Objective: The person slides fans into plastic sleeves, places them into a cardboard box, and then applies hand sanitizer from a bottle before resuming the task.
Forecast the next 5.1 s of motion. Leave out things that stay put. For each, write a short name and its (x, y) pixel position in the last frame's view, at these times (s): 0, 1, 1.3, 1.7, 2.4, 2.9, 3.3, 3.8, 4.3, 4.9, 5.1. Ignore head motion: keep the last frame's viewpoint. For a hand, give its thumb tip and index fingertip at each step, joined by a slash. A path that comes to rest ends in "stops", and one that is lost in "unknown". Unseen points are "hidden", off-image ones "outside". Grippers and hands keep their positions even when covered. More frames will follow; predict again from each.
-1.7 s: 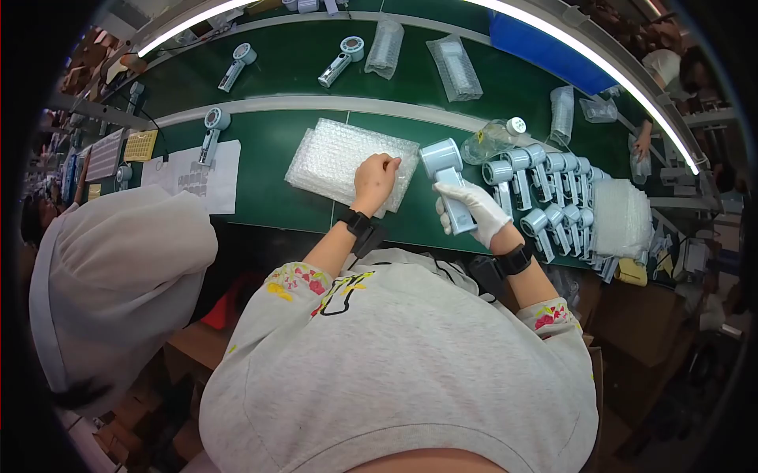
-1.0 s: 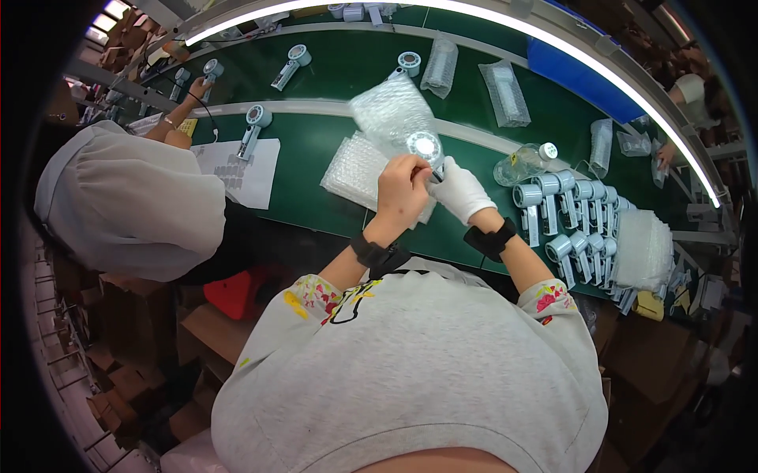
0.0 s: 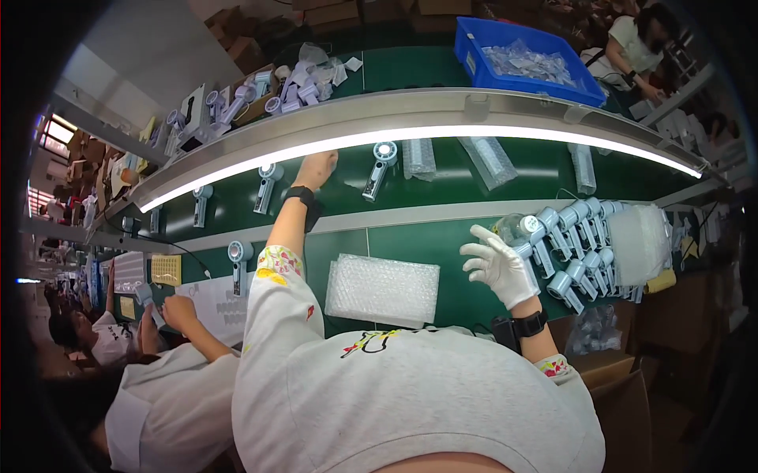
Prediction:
light blue handheld fan: (413, 279) (463, 223) stops
light blue handheld fan: (380, 169) (464, 259) (464, 262) (473, 273) (428, 276) (439, 273) (331, 215) (327, 195) (324, 174) stops
light blue handheld fan: (268, 187) (268, 187) (268, 187) (268, 187) (268, 187) (268, 187) (268, 187) (268, 187) (390, 169) (461, 276) (468, 281)
bubble wrap sleeve: (353, 173) (463, 223) stops
bubble wrap sleeve: hidden (374, 295) (374, 295) (391, 274) (374, 279) (409, 246) (329, 211) (326, 193) (324, 174) stops
left hand: (333, 156)/(336, 150) (453, 281)/(452, 244) (455, 289)/(450, 253) (433, 283)/(420, 269) (408, 270)/(407, 269) (419, 279)/(417, 278) (303, 163)/(305, 163) (307, 157)/(302, 153) (390, 199)/(378, 187) (437, 274)/(425, 249) (454, 281)/(438, 256)
right hand: (493, 241)/(471, 232) (470, 241)/(488, 205) (480, 228)/(481, 205) (468, 260)/(462, 265) (437, 296)/(440, 276) (456, 259)/(430, 270) (502, 265)/(462, 255) (501, 243)/(474, 237) (442, 248)/(448, 217) (436, 238)/(443, 203) (451, 222)/(447, 206)

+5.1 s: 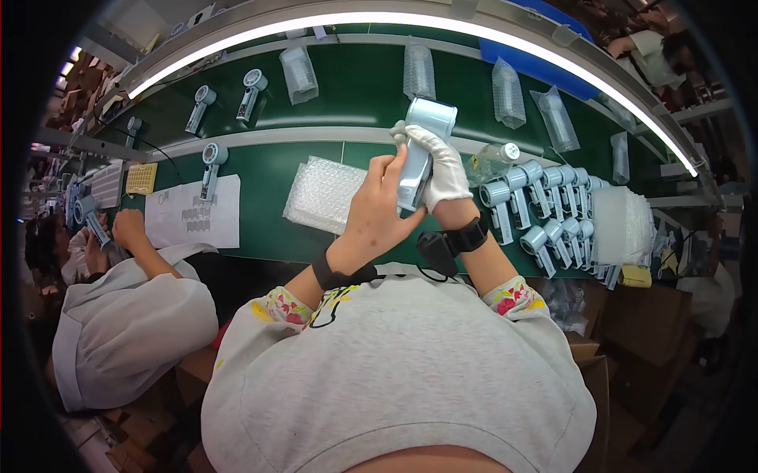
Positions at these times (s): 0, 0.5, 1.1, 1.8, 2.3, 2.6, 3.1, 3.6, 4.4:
light blue handheld fan: (422, 148) (403, 184) (377, 198) (365, 185) (365, 158) (357, 139) (418, 108) (428, 98) (455, 70)
light blue handheld fan: (251, 93) (251, 93) (251, 93) (251, 93) (251, 93) (251, 93) (251, 93) (313, 93) (392, 120)
bubble wrap sleeve: (326, 194) (339, 194) (329, 192) (333, 140) (340, 133) (360, 142) (420, 111) (429, 100) (455, 70)
left hand: (411, 191)/(398, 158) (376, 203)/(369, 201) (355, 189)/(352, 190) (353, 186)/(353, 185) (368, 165)/(368, 165) (367, 112)/(365, 115) (305, 104)/(301, 108) (328, 106)/(320, 104) (384, 165)/(370, 136)
right hand: (417, 126)/(416, 117) (401, 192)/(401, 188) (396, 219)/(402, 205) (372, 191)/(372, 197) (380, 150)/(371, 170) (428, 141)/(395, 169) (411, 121)/(409, 123) (415, 125)/(416, 120) (398, 102)/(410, 83)

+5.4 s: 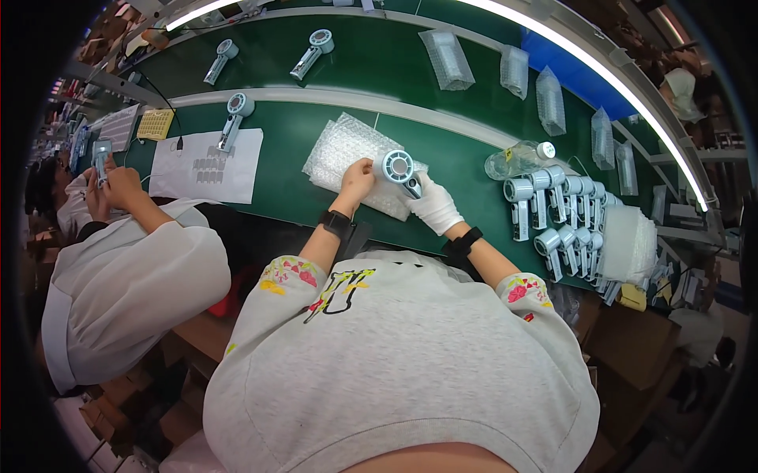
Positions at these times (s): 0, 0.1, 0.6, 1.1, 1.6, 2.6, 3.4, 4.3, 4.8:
light blue handheld fan: (403, 173) (401, 175) (398, 170) (392, 138) (420, 142) (421, 140) (438, 102) (474, 54) (474, 54)
light blue handheld fan: (313, 53) (313, 53) (313, 53) (313, 53) (313, 53) (313, 53) (313, 53) (406, 52) (467, 108)
bubble wrap sleeve: (358, 156) (355, 155) (354, 151) (373, 107) (399, 85) (387, 99) (441, 109) (474, 54) (474, 54)
left hand: (377, 168)/(375, 166) (375, 165)/(374, 163) (393, 166)/(392, 162) (367, 160)/(356, 149) (389, 148)/(376, 133) (408, 157)/(410, 152) (419, 74)/(420, 77) (389, 81)/(379, 77) (422, 150)/(415, 126)
right hand: (406, 197)/(413, 180) (409, 195)/(414, 178) (406, 186)/(405, 177) (393, 176)/(400, 165) (429, 155)/(412, 169) (420, 155)/(409, 156) (458, 104)/(449, 130) (462, 163)/(448, 169) (447, 129)/(437, 124)

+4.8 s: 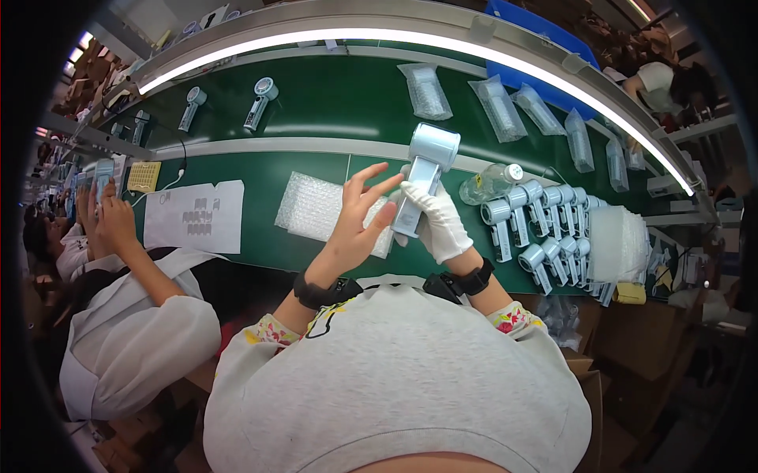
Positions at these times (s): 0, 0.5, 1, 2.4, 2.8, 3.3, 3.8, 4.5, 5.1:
light blue handheld fan: (424, 175) (425, 204) (408, 229) (344, 137) (355, 82) (399, 97) stops
bubble wrap sleeve: (320, 208) (332, 209) (325, 217) (345, 137) (356, 82) (401, 97) stops
left hand: (392, 203)/(383, 178) (370, 218)/(361, 218) (362, 219)/(355, 220) (333, 84)/(333, 91) (365, 76)/(360, 74) (438, 151)/(434, 157) (419, 197)/(414, 199) (374, 201)/(368, 199) (419, 217)/(422, 206)
right hand: (414, 179)/(405, 171) (413, 226)/(411, 200) (427, 222)/(401, 228) (465, 176)/(422, 173) (521, 169)/(468, 145) (442, 191)/(436, 151) (435, 242)/(432, 188) (457, 268)/(413, 191) (497, 265)/(423, 183)

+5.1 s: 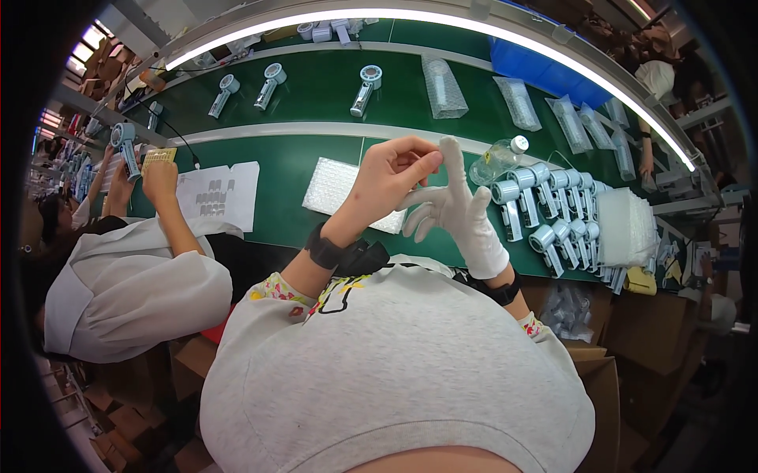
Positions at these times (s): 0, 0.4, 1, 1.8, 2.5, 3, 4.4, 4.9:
light blue handheld fan: (366, 90) (366, 90) (366, 90) (366, 90) (366, 90) (366, 90) (366, 90) (367, 61)
left hand: (439, 161)/(442, 157) (431, 160)/(430, 159) (416, 158)/(414, 159) (436, 158)/(436, 152) (450, 149)/(441, 155) (431, 163)/(429, 157) (414, 158)/(410, 154) (391, 210)/(379, 202)
right hand: (502, 189)/(443, 140) (508, 192)/(445, 139) (529, 178)/(468, 130) (492, 205)/(444, 142) (519, 206)/(459, 137) (481, 208)/(438, 148) (434, 85)/(431, 82) (425, 100)/(415, 105)

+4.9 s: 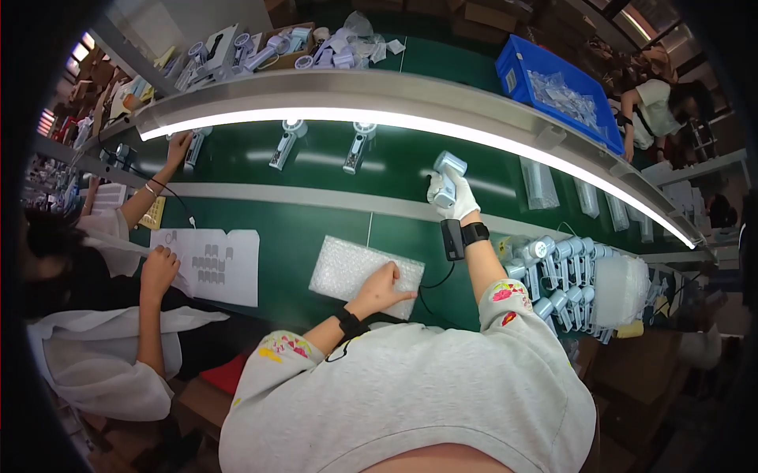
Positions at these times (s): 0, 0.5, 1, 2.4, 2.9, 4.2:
light blue handheld fan: (448, 177) (403, 284) hidden (458, 178) (513, 283) hidden
bubble wrap sleeve: (361, 274) (352, 267) (354, 262) (473, 146) stops
bubble wrap sleeve: hidden hidden hidden (405, 266) (371, 274) (448, 254)
left hand: (412, 290)/(399, 280) (386, 268)/(387, 269) (398, 266)/(396, 268) (406, 182)/(443, 201) (412, 266)/(400, 255) (440, 236)/(443, 234)
right hand: (452, 168)/(441, 173) (406, 291)/(408, 280) (395, 289)/(402, 279) (462, 193)/(467, 171) (477, 258)/(466, 240) (462, 260)/(432, 279)

